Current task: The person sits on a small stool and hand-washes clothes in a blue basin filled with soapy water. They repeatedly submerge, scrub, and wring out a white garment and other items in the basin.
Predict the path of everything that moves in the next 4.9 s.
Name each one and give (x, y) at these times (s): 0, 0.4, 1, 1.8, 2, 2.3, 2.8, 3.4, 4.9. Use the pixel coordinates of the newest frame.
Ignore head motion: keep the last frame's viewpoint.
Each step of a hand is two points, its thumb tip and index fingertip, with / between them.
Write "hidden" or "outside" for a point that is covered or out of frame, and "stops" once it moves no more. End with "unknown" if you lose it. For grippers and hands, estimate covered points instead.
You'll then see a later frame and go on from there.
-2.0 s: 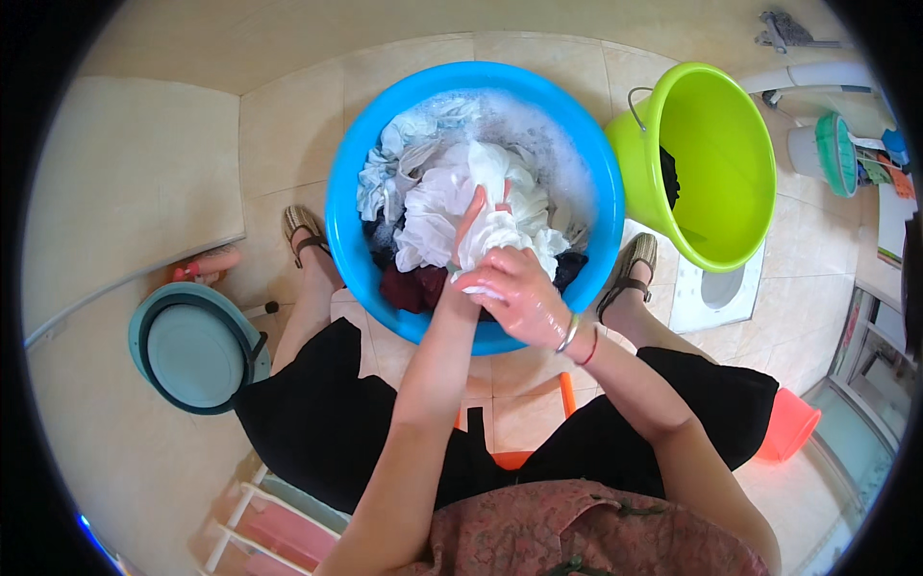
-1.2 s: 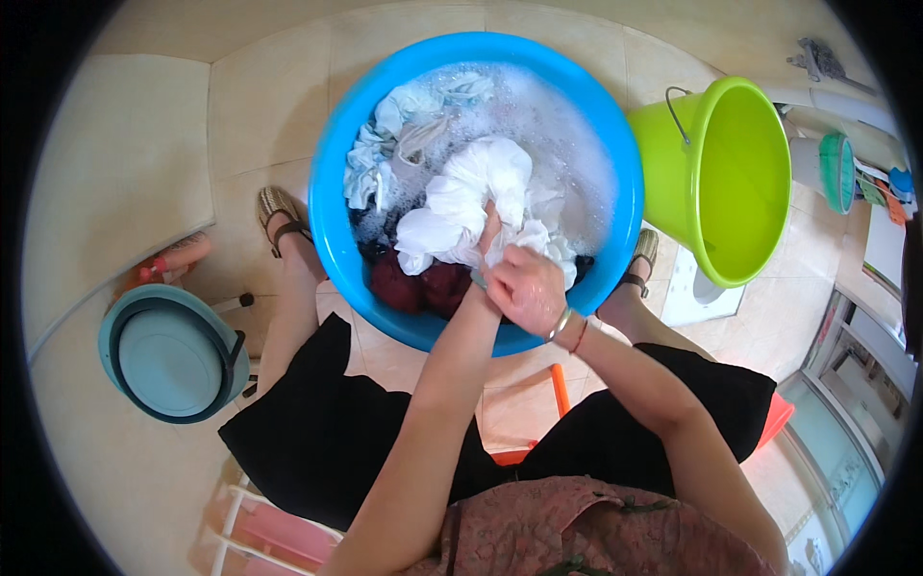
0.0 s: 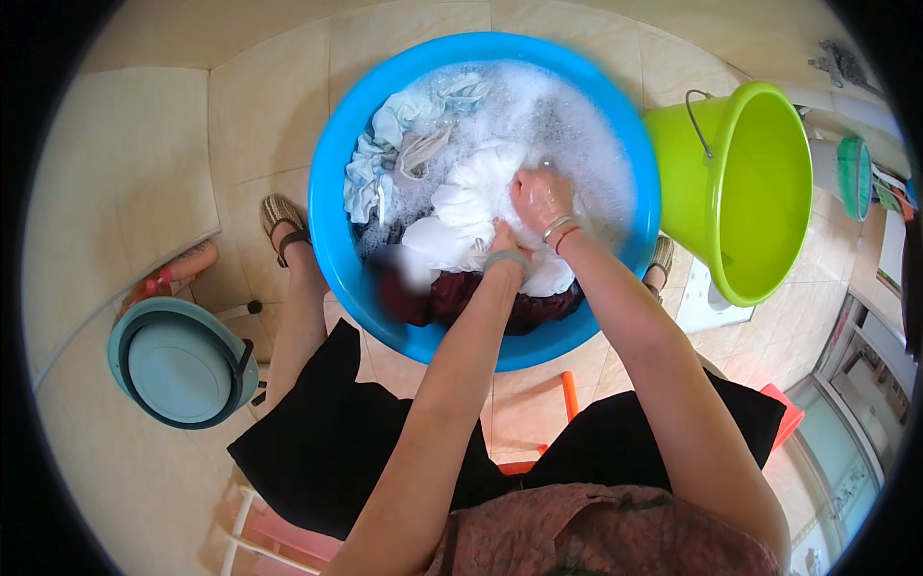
white garment: (479, 209) (479, 209) (504, 191) (496, 183) (487, 209) (471, 211) stops
left hand: (496, 211)/(507, 210) (504, 210)/(527, 202) (552, 199)/(538, 185) (483, 133)/(515, 147) (480, 168)/(518, 187) (490, 201)/(506, 189) (491, 203)/(525, 200) (486, 202)/(521, 195) (476, 224)/(496, 195)
right hand: (518, 184)/(524, 191) (506, 231)/(517, 242) (604, 123)/(598, 128) (505, 210)/(500, 203) (488, 281)/(488, 272) (504, 182)/(512, 197) (497, 251)/(509, 257) (488, 241)/(504, 247) (487, 235)/(494, 234)

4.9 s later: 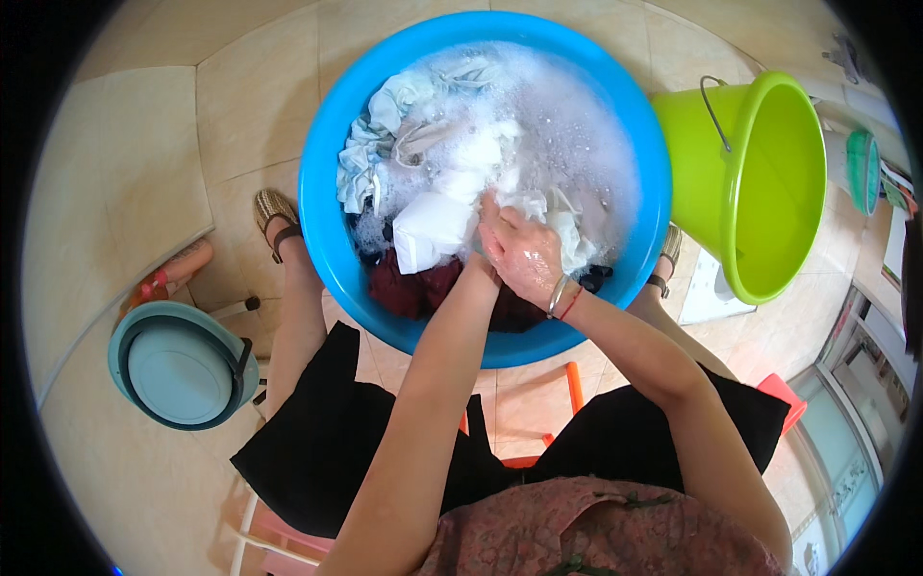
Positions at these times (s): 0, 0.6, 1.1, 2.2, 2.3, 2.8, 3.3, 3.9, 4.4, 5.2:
white garment: (473, 199) (471, 204) (517, 256) (513, 197) (522, 203) (524, 204) (548, 244) (564, 241) (563, 227) (552, 234)
left hand: (476, 215)/(496, 185) (489, 177)/(511, 173) (571, 335)/(559, 321) (498, 189)/(479, 150) (508, 183)/(493, 145) (453, 157)/(482, 149) (499, 239)/(512, 219) (509, 217)/(533, 211) (500, 211)/(520, 208) (496, 216)/(515, 213)
right hand: (488, 229)/(496, 227) (512, 148)/(522, 163) (559, 207)/(554, 207) (529, 165)/(538, 150) (532, 165)/(538, 151) (507, 231)/(510, 214) (476, 301)/(494, 293) (509, 289)/(517, 289) (503, 191)/(513, 198) (491, 220)/(503, 224)

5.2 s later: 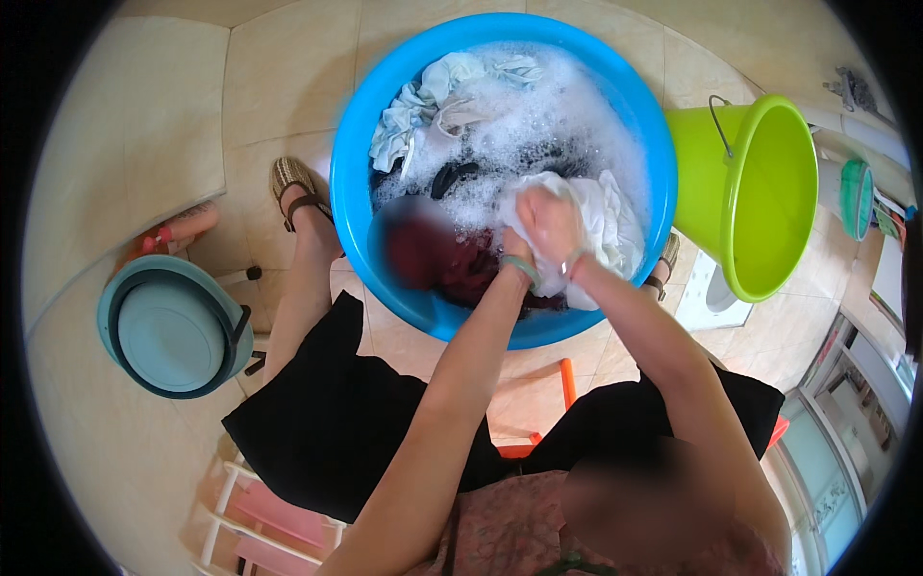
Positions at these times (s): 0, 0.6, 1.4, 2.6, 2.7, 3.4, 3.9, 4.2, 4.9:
white garment: (577, 228) (585, 228) (583, 223) (585, 225) (582, 223) (579, 229) (585, 235) (574, 207) (542, 208)
left hand: (525, 205)/(542, 206) (526, 209)/(540, 208) (524, 206)/(536, 205) (527, 208)/(542, 201) (529, 204)/(541, 198) (530, 202)/(545, 198) (539, 188)/(553, 183) (490, 196)/(488, 193) (524, 228)/(514, 218)
right hand: (528, 202)/(537, 209) (529, 174)/(532, 183) (525, 179)/(533, 188) (528, 209)/(532, 218) (531, 174)/(540, 184) (529, 174)/(535, 178) (599, 193)/(601, 197) (625, 262)/(622, 260) (579, 216)/(581, 216)

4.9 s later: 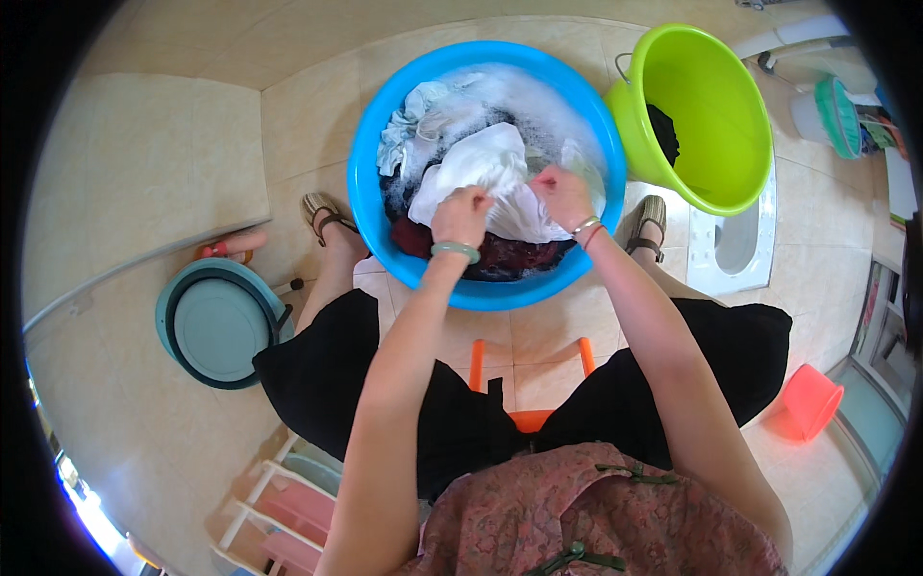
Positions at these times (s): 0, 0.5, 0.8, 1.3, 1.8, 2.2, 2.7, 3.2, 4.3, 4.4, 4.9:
white garment: (502, 184) (534, 151) (527, 192) (526, 209) (525, 213) (504, 223) (499, 198) (513, 204) (517, 226) (491, 211) (513, 225)
left hand: (490, 202)/(482, 197) (483, 165)/(481, 152) (514, 258)/(507, 250) (541, 255)/(531, 244) (480, 229)/(476, 220) (471, 203)/(462, 180) (397, 166)/(383, 141) (517, 233)/(515, 219) (469, 200)/(480, 192) (422, 186)/(445, 170) (409, 222)/(430, 212)
right hand: (535, 183)/(539, 184) (560, 157)/(545, 157) (598, 175)/(571, 160) (545, 213)/(543, 216) (592, 162)/(580, 149) (526, 207)/(513, 188) (557, 198)/(561, 192) (562, 173)/(551, 164) (521, 200)/(529, 195) (535, 170)/(530, 173) (590, 190)/(563, 188)

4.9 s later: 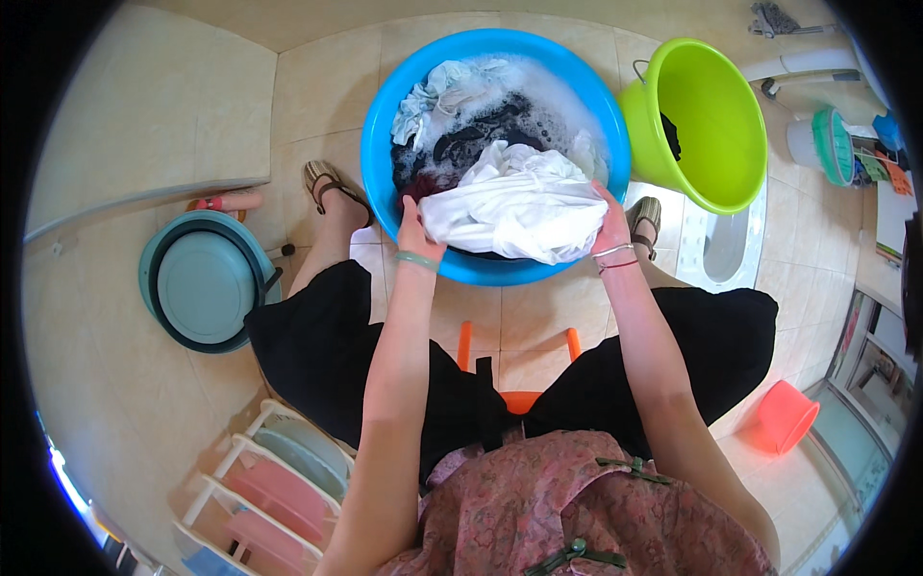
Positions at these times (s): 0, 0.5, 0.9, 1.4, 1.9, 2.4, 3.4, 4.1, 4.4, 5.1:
white garment: (516, 206) (538, 191) (515, 151) (520, 143) (524, 172) (520, 161) (526, 168) (513, 170) (520, 170) (544, 149)
left hand: (413, 194)/(434, 186) (498, 204)/(470, 155) (474, 120)/(484, 115) (409, 136)/(435, 127) (427, 126)/(410, 130) (484, 136)/(484, 141) (450, 154)/(450, 142) (467, 216)/(466, 177) (494, 204)/(491, 171) (516, 143)/(522, 118)
right hand: (594, 179)/(568, 176) (585, 144)/(559, 143) (563, 123)/(577, 95) (619, 140)/(607, 134) (590, 159)/(572, 151) (552, 156)/(565, 137) (629, 142)/(615, 144) (555, 150)/(551, 146) (545, 166)/(551, 156) (601, 170)/(605, 153)

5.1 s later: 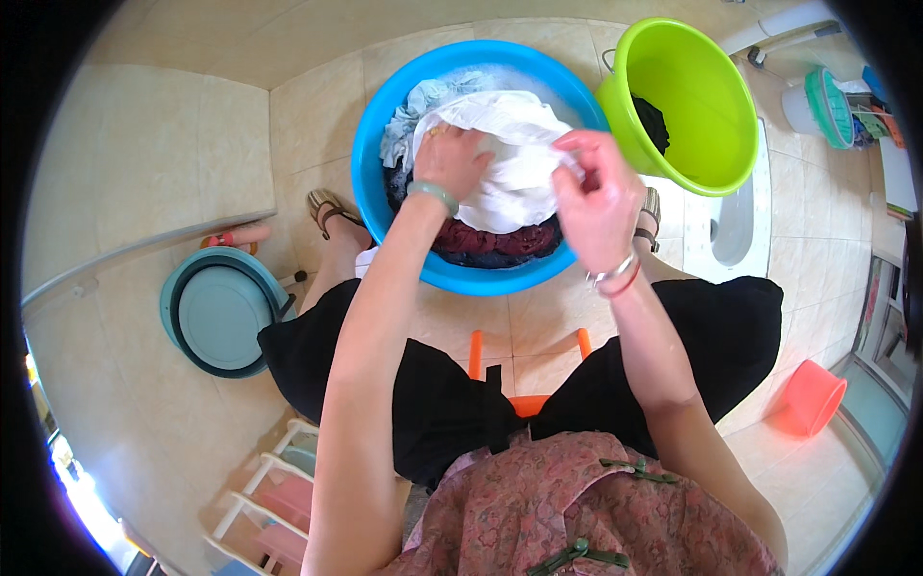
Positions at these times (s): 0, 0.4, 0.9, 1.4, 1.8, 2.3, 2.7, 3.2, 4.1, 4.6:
white garment: (508, 158) (510, 166) (498, 175) (493, 171) (501, 168) (491, 167) (513, 191) (506, 180) (525, 172) (536, 162)
left hand: (486, 154)/(489, 128) (508, 232)/(499, 217) (430, 183)/(420, 181) (379, 183)/(373, 171) (357, 166)/(381, 146) (428, 151)/(437, 132) (446, 168)/(421, 151) (429, 133)/(464, 124) (382, 167)/(404, 162) (426, 172)/(427, 180)
right hand: (557, 173)/(557, 154) (595, 144)/(591, 130) (578, 167)/(583, 155) (605, 160)/(610, 158) (657, 109)/(649, 97) (524, 182)/(535, 136) (591, 164)/(577, 142) (560, 173)/(589, 161) (648, 122)/(634, 126) (615, 137)/(589, 116)

